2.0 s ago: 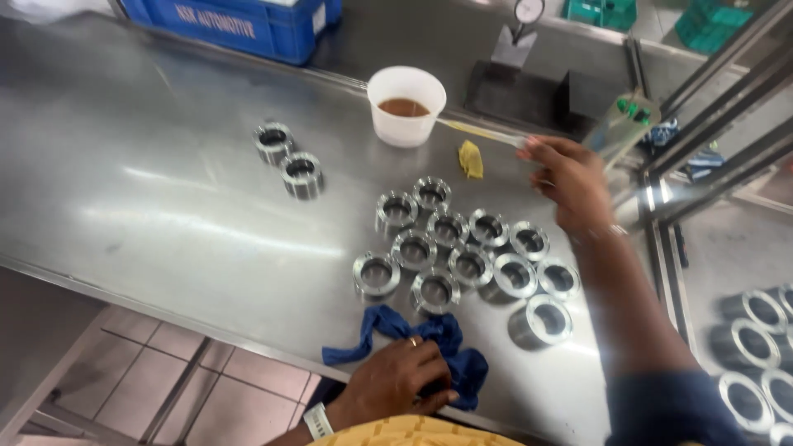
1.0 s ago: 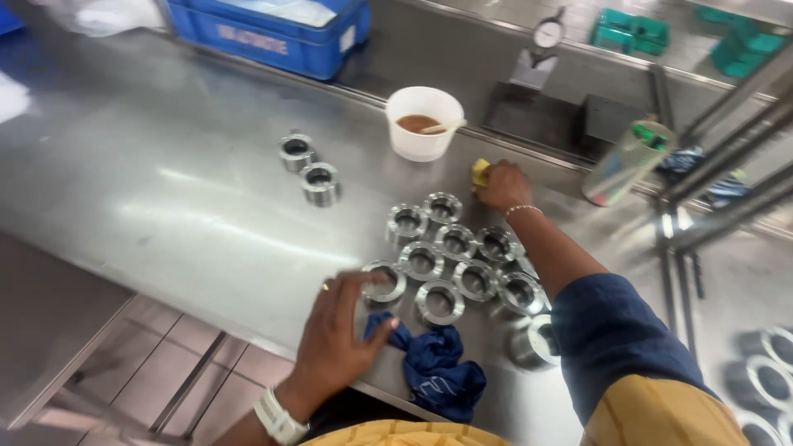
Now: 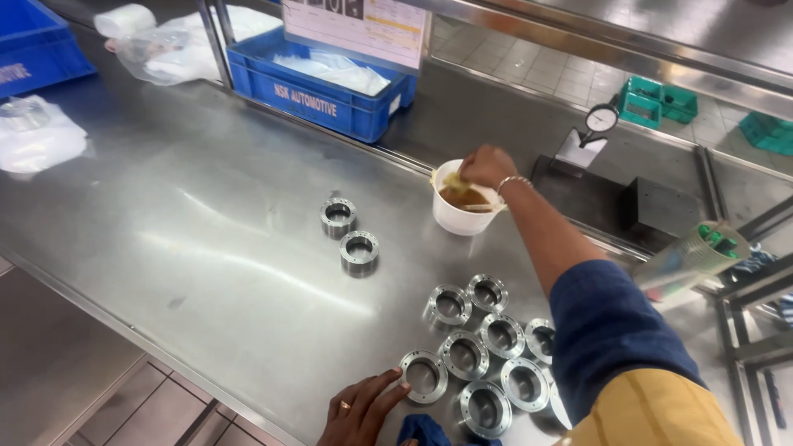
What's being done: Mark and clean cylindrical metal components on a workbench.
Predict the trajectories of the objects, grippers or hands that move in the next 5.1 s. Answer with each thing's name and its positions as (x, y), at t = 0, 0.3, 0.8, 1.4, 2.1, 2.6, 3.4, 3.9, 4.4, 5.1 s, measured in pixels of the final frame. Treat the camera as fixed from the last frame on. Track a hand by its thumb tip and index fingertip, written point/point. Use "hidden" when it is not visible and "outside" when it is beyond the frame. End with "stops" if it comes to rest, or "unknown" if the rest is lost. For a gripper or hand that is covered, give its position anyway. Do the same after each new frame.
small yellow cloth: (456, 183) (452, 191) (500, 207) (526, 372) (506, 350) (591, 408) (527, 381) (519, 365) (544, 364) (551, 381)
steel ring: (423, 377) (423, 377) (429, 354) (514, 404) (433, 329) (343, 239) (297, 228) stops
steel ring: (449, 307) (449, 307) (449, 307) (449, 307) (449, 307) (449, 307) (506, 397) (492, 389) (365, 270) (325, 243)
left hand: (412, 433)/(399, 382) (433, 429)/(402, 348) (452, 379)/(434, 329) (505, 427)/(520, 355) (448, 322)/(428, 290) (347, 239)/(346, 208) (495, 419)/(520, 353) (500, 389)/(472, 342) (378, 281)/(372, 248) (482, 359)/(458, 299)
right hand: (466, 172)/(462, 172) (455, 197)/(465, 194) (505, 202)/(502, 199) (520, 354)/(512, 332) (515, 346)/(514, 320) (606, 404)/(593, 373) (517, 381)/(519, 346) (514, 368)/(509, 333) (558, 375)/(568, 338) (569, 388)/(575, 350)

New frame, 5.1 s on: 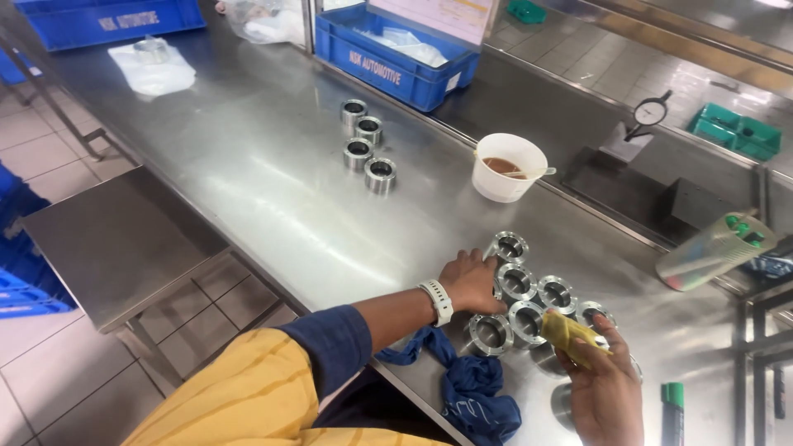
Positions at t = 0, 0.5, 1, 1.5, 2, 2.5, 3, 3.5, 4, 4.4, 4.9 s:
small yellow cloth: (565, 332) (531, 315) (534, 311) (507, 290) (580, 335) (566, 341) (541, 325) (524, 315) (489, 303) (534, 302) (515, 312)
steel ring: (488, 280) (491, 291) (500, 308) (474, 282) (413, 196) stops
steel ring: (489, 334) (489, 334) (489, 334) (489, 334) (489, 334) (502, 323) (545, 325) (524, 308) (434, 232) stops
steel ring: (515, 282) (515, 282) (515, 282) (515, 282) (515, 282) (515, 282) (515, 282) (515, 282) (470, 278) (515, 298) (508, 300)
left hand: (503, 315)/(491, 261) (480, 317)/(505, 277) (512, 335)/(517, 281) (491, 278)/(477, 259) (470, 278)/(468, 227) (502, 344)/(495, 293) (525, 342)/(524, 290) (504, 321)/(500, 283) (462, 308)/(484, 255) (513, 336)/(524, 285) (516, 302)/(509, 281)
right hand: (581, 344)/(595, 317) (554, 316)/(567, 304) (534, 314)/(541, 291) (510, 294)/(519, 272) (596, 352)/(606, 327) (589, 352)/(597, 330) (541, 330)/(548, 306) (518, 314)/(533, 287) (506, 303)/(497, 281) (531, 311)/(540, 287) (524, 312)/(533, 286)

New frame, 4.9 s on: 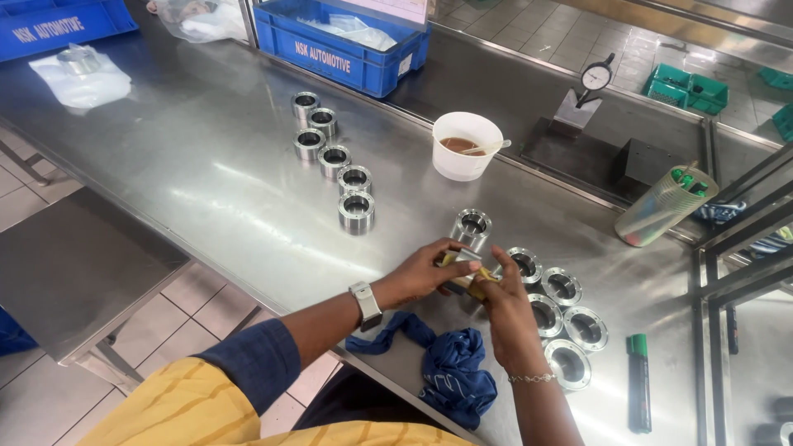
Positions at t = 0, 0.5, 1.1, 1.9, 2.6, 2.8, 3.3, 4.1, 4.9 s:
small yellow cloth: (478, 279) (468, 316) (536, 311) (457, 252) (505, 271) (500, 278) (482, 274) (510, 287) (491, 308)
steel ring: (463, 266) (392, 184) stops
steel ring: (498, 288) (498, 288) (511, 305) (408, 219) (358, 185) stops
steel ring: (471, 228) (471, 228) (471, 228) (475, 223) (488, 266) (484, 269) (433, 242) (399, 194) (399, 194)
steel ring: (522, 265) (522, 265) (522, 265) (522, 265) (522, 265) (522, 265) (528, 264) (488, 279) (410, 238)
left hand: (476, 268)/(471, 250) (438, 236)/(442, 205) (512, 334)/(516, 281) (419, 242)/(418, 205) (491, 303)/(499, 260) (487, 312)/(502, 249) (445, 263)/(437, 230) (486, 308)/(500, 261) (422, 263)/(425, 227)
right hand: (486, 277)/(494, 251) (493, 318)/(501, 296) (534, 320)/(544, 295) (471, 243)/(481, 221) (502, 273)/(506, 249) (507, 273)/(509, 248) (498, 272)/(519, 262) (502, 288)/(513, 265) (509, 309)/(530, 299)

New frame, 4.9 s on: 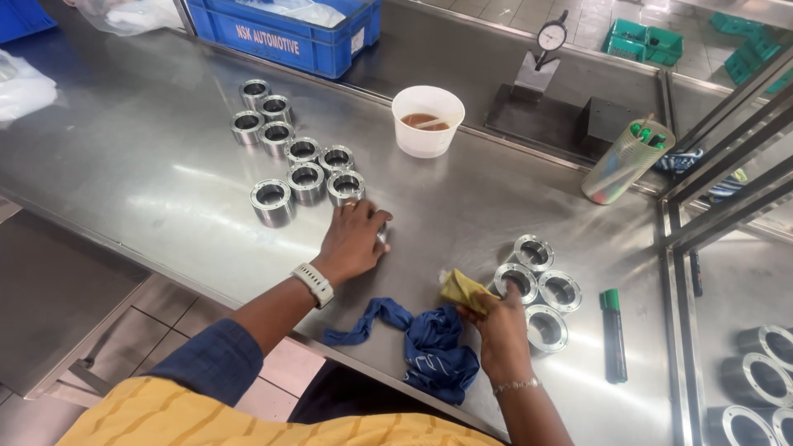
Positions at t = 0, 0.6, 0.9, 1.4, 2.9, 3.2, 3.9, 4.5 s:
small yellow cloth: (466, 291) (502, 282) (500, 278) (489, 263) (499, 273) (482, 271) (506, 271) (510, 329)
steel ring: (375, 232) (342, 231) stops
steel ring: (514, 284) (476, 274) (477, 277) (402, 229) (361, 202) stops
steel ring: (533, 253) (533, 253) (533, 253) (532, 261) (413, 215) (319, 164) stops
steel ring: (558, 291) (558, 291) (558, 291) (558, 291) (557, 291) (457, 248) (483, 270) (435, 223)
left hand: (393, 254)/(392, 217) (478, 306)/(497, 254) (482, 311)/(492, 257) (417, 250)/(414, 212) (426, 231)/(422, 205) (437, 264)/(456, 209) (494, 292)/(495, 248) (447, 242)/(447, 209)
right hand: (484, 290)/(504, 277) (504, 285)/(514, 270) (507, 275)/(507, 258) (513, 267)/(526, 261) (522, 281)/(514, 277) (506, 274)/(500, 254) (510, 271)/(518, 256) (535, 334)/(535, 318)

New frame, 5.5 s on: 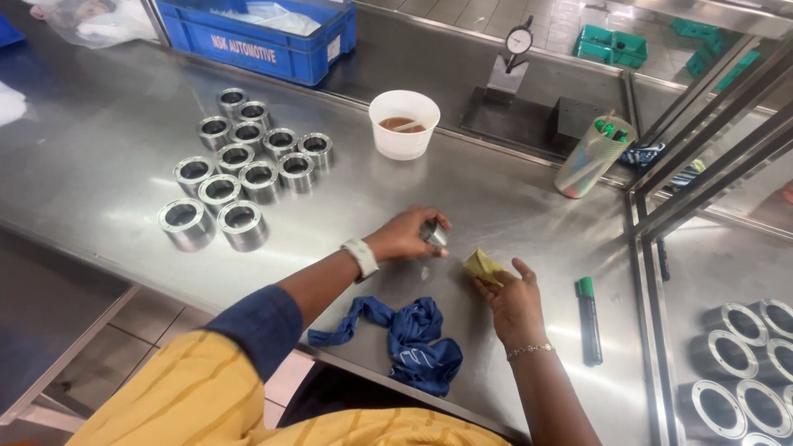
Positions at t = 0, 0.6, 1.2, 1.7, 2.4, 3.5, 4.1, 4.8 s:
small yellow cloth: (484, 268) (477, 255) (448, 239) (491, 187) stops
blue rag: (415, 342) (415, 342) (415, 342) (419, 322) (519, 330) (469, 325) stops
green-capped marker: (589, 321) (589, 321) (589, 321) (589, 321) (589, 321) (538, 317) (472, 296) (398, 271)
steel ring: (434, 233) (456, 252) (379, 228) (314, 195) hidden hidden hidden hidden
steel ring: hidden hidden hidden hidden (736, 414) (728, 371) (461, 250) (493, 234)
steel ring: hidden hidden hidden hidden outside outside (491, 277) (506, 269)
steel ring: hidden hidden hidden hidden (742, 358) (742, 358) (742, 358) (669, 304)
steel ring: hidden hidden hidden hidden (786, 416) (786, 416) (786, 416) (627, 336)
left hand: (439, 257)/(438, 226) (465, 255)/(452, 265) (401, 243)/(380, 215) (382, 248)/(378, 217) (507, 304)/(522, 294) (561, 371)/(556, 335) (456, 287)/(430, 259) (497, 301)/(489, 238)
right hand: (506, 271)/(513, 258) (483, 257)/(491, 237) (462, 236)/(464, 217) (408, 358)/(378, 329) (514, 329)/(545, 299) (708, 400)/(725, 390) (537, 283)/(535, 254) (642, 336)/(651, 328)

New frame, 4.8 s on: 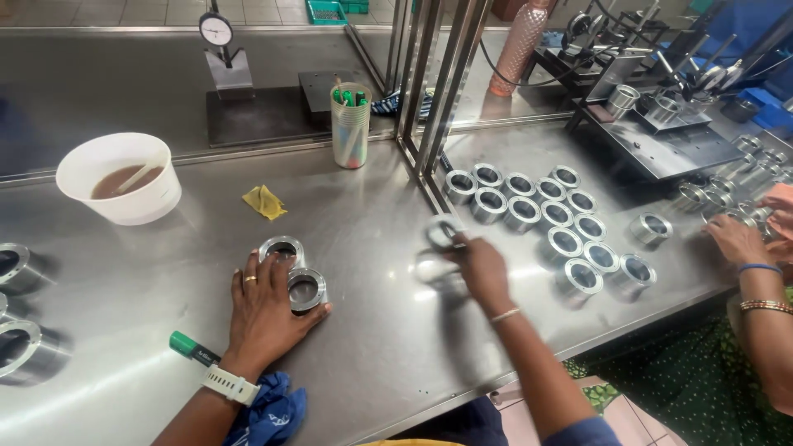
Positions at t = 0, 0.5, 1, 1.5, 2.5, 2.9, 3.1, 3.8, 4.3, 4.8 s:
steel ring: (281, 255) (254, 265) stops
steel ring: (305, 290) (268, 292) stops
steel ring: (444, 232) (301, 255) stops
steel ring: (437, 266) (334, 291) (334, 291) (329, 289) (334, 296) (334, 296) (334, 296) (353, 313) (337, 323) (337, 323)
steel ring: (461, 186) (461, 186) (457, 184) (345, 249) (354, 254) stops
steel ring: (523, 213) (523, 213) (523, 213) (523, 213) (523, 213) (496, 221) (500, 226) (376, 248) (354, 248) (354, 248)
steel ring: (564, 244) (564, 244) (564, 244) (564, 244) (564, 244) (538, 245) (528, 246) (462, 257) (404, 267) (404, 267)
left hand: (327, 308)/(286, 255) (343, 316)/(307, 247) (346, 315)/(335, 263) (340, 315)/(324, 262) (344, 325)/(328, 259) (350, 326)/(336, 262) (369, 337)/(370, 276) (347, 325)/(341, 306) (336, 315)/(327, 289) (335, 318)/(328, 279)
right hand: (448, 256)/(451, 246) (442, 204)/(437, 179) (461, 195)/(469, 191) (365, 275)/(366, 261) (505, 202)/(534, 212) (500, 223)/(515, 205) (510, 229)/(516, 211) (389, 278)/(382, 259) (578, 259)/(610, 238) (574, 273)/(591, 257)

